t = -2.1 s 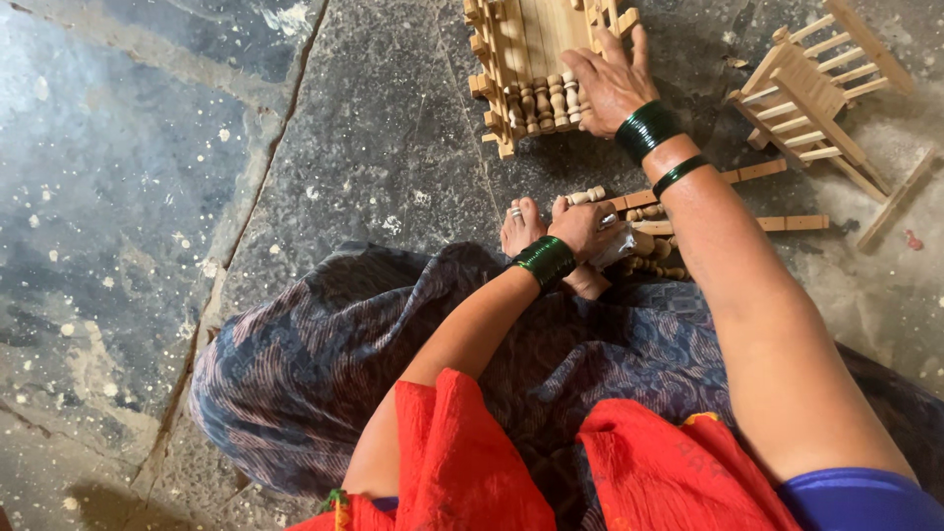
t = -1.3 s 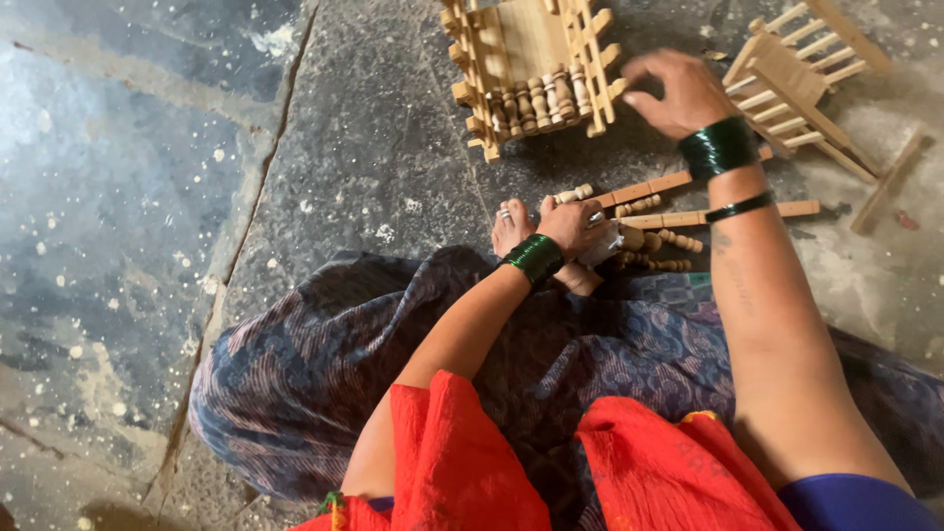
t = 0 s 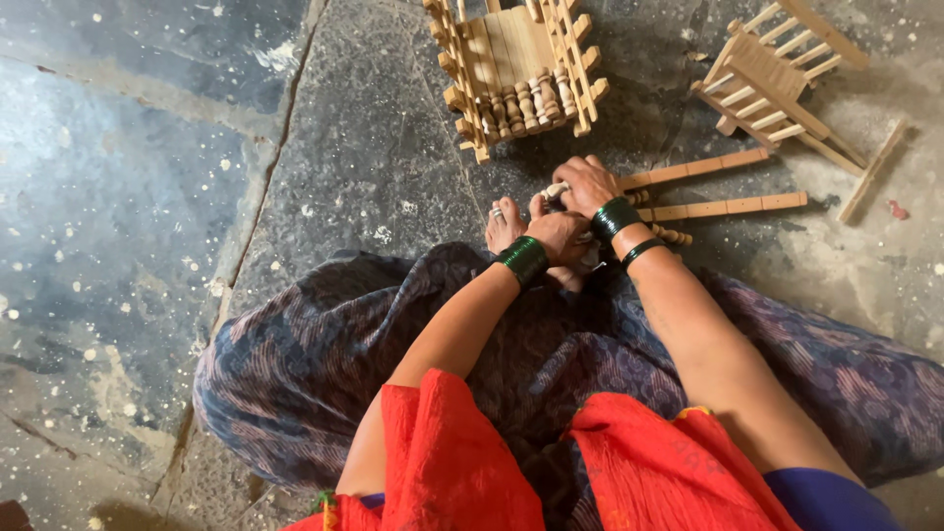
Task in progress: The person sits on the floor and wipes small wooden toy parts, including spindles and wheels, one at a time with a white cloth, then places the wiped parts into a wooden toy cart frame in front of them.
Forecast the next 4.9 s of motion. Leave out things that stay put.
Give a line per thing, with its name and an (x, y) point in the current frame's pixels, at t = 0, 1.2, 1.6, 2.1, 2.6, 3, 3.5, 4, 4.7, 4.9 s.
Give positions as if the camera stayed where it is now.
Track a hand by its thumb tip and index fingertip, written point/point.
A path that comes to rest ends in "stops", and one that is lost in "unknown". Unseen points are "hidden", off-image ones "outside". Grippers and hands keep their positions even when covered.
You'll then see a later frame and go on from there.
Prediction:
white cloth: (587, 254) (542, 138) (525, 97) (522, 111) (524, 154) (505, 131) (518, 145) (543, 167) stops
pale wooden spindle: (558, 190) (544, 145) (533, 152) (516, 163) (530, 162) (506, 137) (539, 119) (550, 126) (540, 119) (551, 111)
left hand: (595, 245)/(590, 234) (548, 135)/(530, 106) (517, 91)/(532, 88) (519, 104)/(531, 98) (524, 103)/(542, 92) (482, 83)/(505, 80) (514, 99)/(534, 93) (536, 116)/(554, 114) (526, 111)/(546, 88) (528, 116)/(538, 80)
right hand: (558, 187)/(551, 176) (546, 170)/(534, 110) (513, 162)/(524, 95) (519, 187)/(514, 149) (542, 181)/(516, 137) (519, 142)/(510, 108) (576, 104)/(552, 97) (573, 105)/(560, 79) (528, 153)/(567, 58) (537, 141)/(572, 59)

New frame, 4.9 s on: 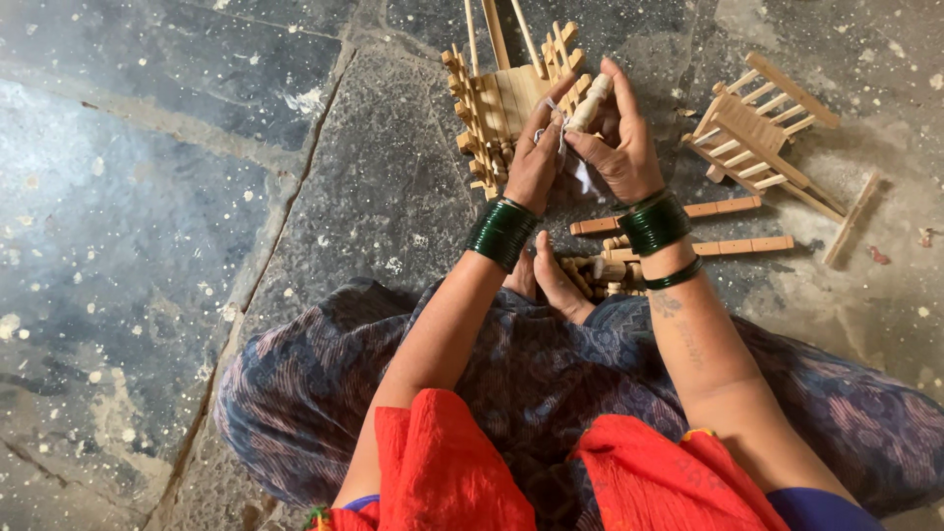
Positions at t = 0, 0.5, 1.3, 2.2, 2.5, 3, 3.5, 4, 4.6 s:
white cloth: (577, 162) (619, 270) (586, 275) (555, 264) (547, 273) (545, 277) (546, 275) (532, 225) (546, 205)
pale wooden spindle: (590, 103) (598, 126) (534, 170) (534, 170) (534, 170) (534, 170) (534, 170) (534, 170) hidden
pale wooden spindle: hidden hidden hidden hidden hidden (564, 240) (578, 229) (542, 222) hidden
long notched wooden stick: (671, 214) (671, 214) (671, 214) (671, 214) (671, 214) (658, 234) (646, 251) stops
long notched wooden stick: (702, 248) (702, 248) (702, 248) (702, 248) (702, 248) (688, 263) (679, 273) stops
left hand: (560, 116)/(571, 81) (617, 238)/(622, 225) (600, 239)/(598, 234) (561, 230)/(557, 231) (555, 238)/(552, 237) (552, 244)/(548, 242) (550, 239)/(547, 240) (532, 216)/(527, 201) (538, 190)/(534, 154)
right hand: (573, 137)/(607, 60) (579, 148)/(608, 85) (553, 169)/(550, 114) (576, 297)/(571, 280) (579, 270)/(584, 245) (581, 236)/(565, 217) (570, 224)/(570, 203) (536, 235)/(528, 200) (530, 242)/(535, 191)

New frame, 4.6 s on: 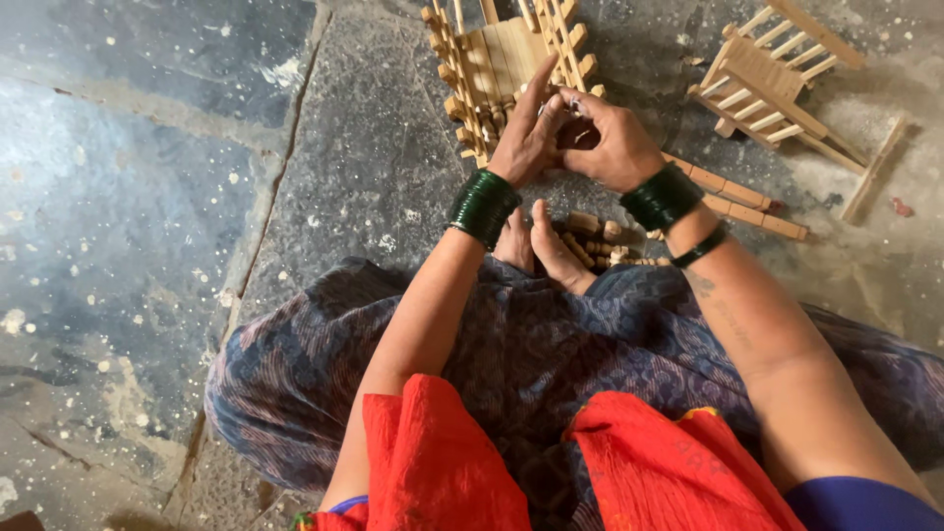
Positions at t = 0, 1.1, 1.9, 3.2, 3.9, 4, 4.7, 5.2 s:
white cloth: (568, 115) (544, 101) (530, 124) (532, 145) (540, 175) (538, 176) (536, 168) (556, 180)
pale wooden spindle: hidden (545, 124) (542, 139) (538, 158) (555, 147) (550, 141) (564, 131) (567, 134)
left hand: (557, 94)/(551, 50) (544, 65)/(562, 43) (552, 88)/(560, 50) (526, 103)/(544, 74) (528, 113)/(544, 78) (533, 119)/(544, 79) (527, 117)/(538, 102) (537, 132)/(543, 127)
right hand: (549, 161)/(554, 97) (533, 164)/(550, 71) (540, 171)/(567, 67) (525, 202)/(539, 102) (550, 182)/(555, 89) (551, 182)/(555, 86) (600, 123)/(545, 119) (597, 116)/(572, 128)

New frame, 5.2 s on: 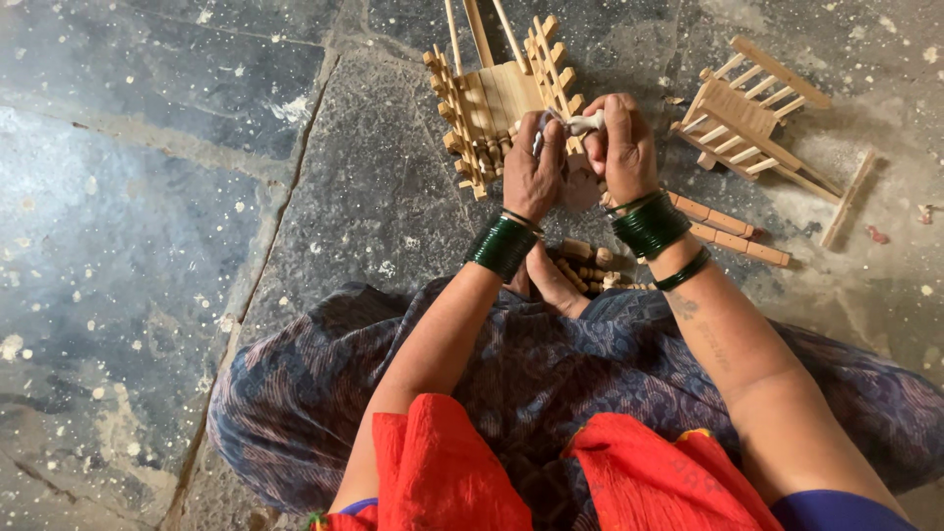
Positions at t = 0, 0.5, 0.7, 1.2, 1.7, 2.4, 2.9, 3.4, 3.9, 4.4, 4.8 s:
white cloth: (572, 174) (566, 178) (575, 175) (554, 188) (574, 214) (561, 224) (564, 249) (562, 258) (560, 275) (556, 281) (548, 288)
pale wooden spindle: (586, 122) (581, 128) (595, 124) (566, 131) (567, 140) (543, 168) (565, 163) (559, 168) (547, 166) (514, 169) (504, 180)
left hand: (553, 122)/(558, 120) (550, 109)/(557, 105) (573, 129)/(572, 122) (536, 111)/(554, 135) (551, 137)/(561, 158) (540, 166)/(546, 161) (562, 202)/(559, 204) (571, 208)/(566, 208) (577, 234)/(570, 229) (574, 245)/(567, 241) (566, 252)/(559, 247)
right hand: (618, 101)/(590, 117) (613, 103)/(584, 122) (628, 96)/(596, 119) (557, 148)/(551, 129) (558, 141)/(568, 132) (534, 175)/(540, 151) (556, 153)/(561, 114) (552, 152)/(545, 134) (536, 197)/(539, 131) (514, 186)/(493, 132) (506, 198)/(486, 144)

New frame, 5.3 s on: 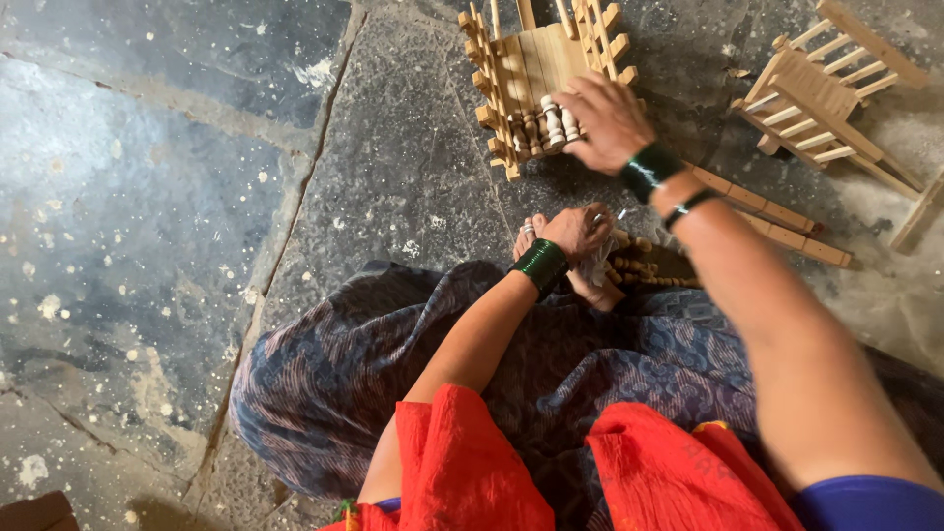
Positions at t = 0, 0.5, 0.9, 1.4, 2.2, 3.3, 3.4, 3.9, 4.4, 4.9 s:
white cloth: (594, 257) (595, 255) (590, 260) (588, 260) (599, 231) (602, 163) (598, 162) (567, 145) (584, 138) (575, 148)
tan wooden spindle: hidden hidden hidden (615, 226) (610, 195) hidden hidden (569, 170) (575, 169) (580, 167)
left hand: (617, 219)/(611, 210) (607, 215)/(604, 209) (602, 219)/(596, 214) (602, 220)/(595, 216) (585, 190)/(582, 195) (597, 140)/(583, 110) (588, 135)/(581, 105) (565, 99)/(574, 127) (586, 112)/(578, 127) (570, 95)/(572, 104)
right hand: (566, 146)/(552, 90) (654, 290)/(649, 291) (646, 294)/(634, 291) (638, 248)/(611, 231) (605, 200)/(607, 192) (606, 148)/(591, 134) (599, 154)/(586, 138) (564, 192)/(567, 128) (563, 203)/(573, 129) (575, 182)/(573, 114)

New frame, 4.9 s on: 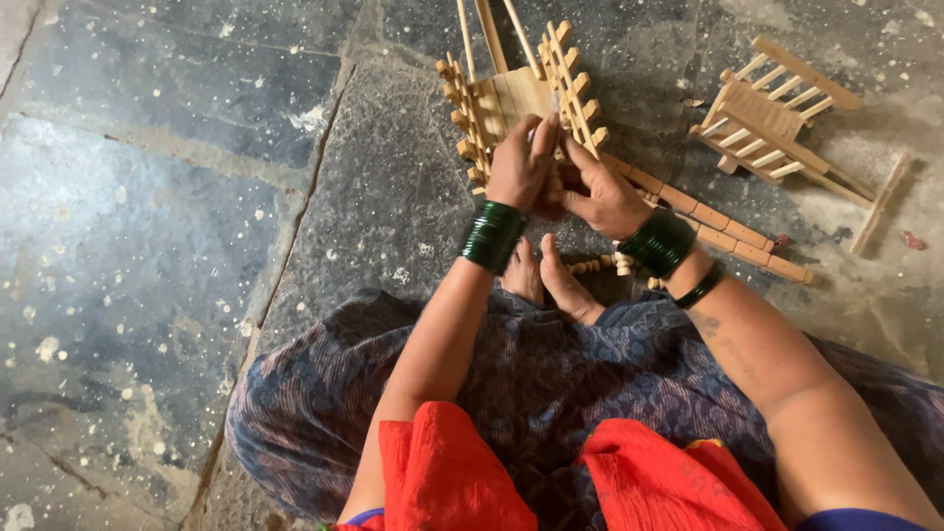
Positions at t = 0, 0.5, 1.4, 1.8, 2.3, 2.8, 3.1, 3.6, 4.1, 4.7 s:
white cloth: (552, 165) (551, 161) (549, 198) (548, 213) (539, 254) (540, 252) (539, 257) (540, 272) stops
tan wooden spindle: (556, 180) (569, 154) (558, 171) (559, 186) (552, 224) (550, 230) (551, 240) (549, 190) (509, 170) (512, 173)
left hand: (543, 117)/(546, 126) (542, 123)/(545, 138) (546, 142)/(546, 159) (546, 161)/(546, 175) (536, 193)/(540, 205) (528, 190)/(540, 197) (529, 190)/(546, 191) (546, 208)/(547, 216) (549, 214)/(545, 219) (548, 219)/(545, 223)
right hand: (552, 194)/(546, 132) (572, 168)/(565, 148) (561, 169)/(556, 178) (555, 177)/(557, 189) (550, 234)/(542, 211) (550, 244)/(538, 220) (550, 261)/(546, 226) (547, 219)/(536, 159) (514, 186)/(474, 112) (535, 183)/(491, 124)

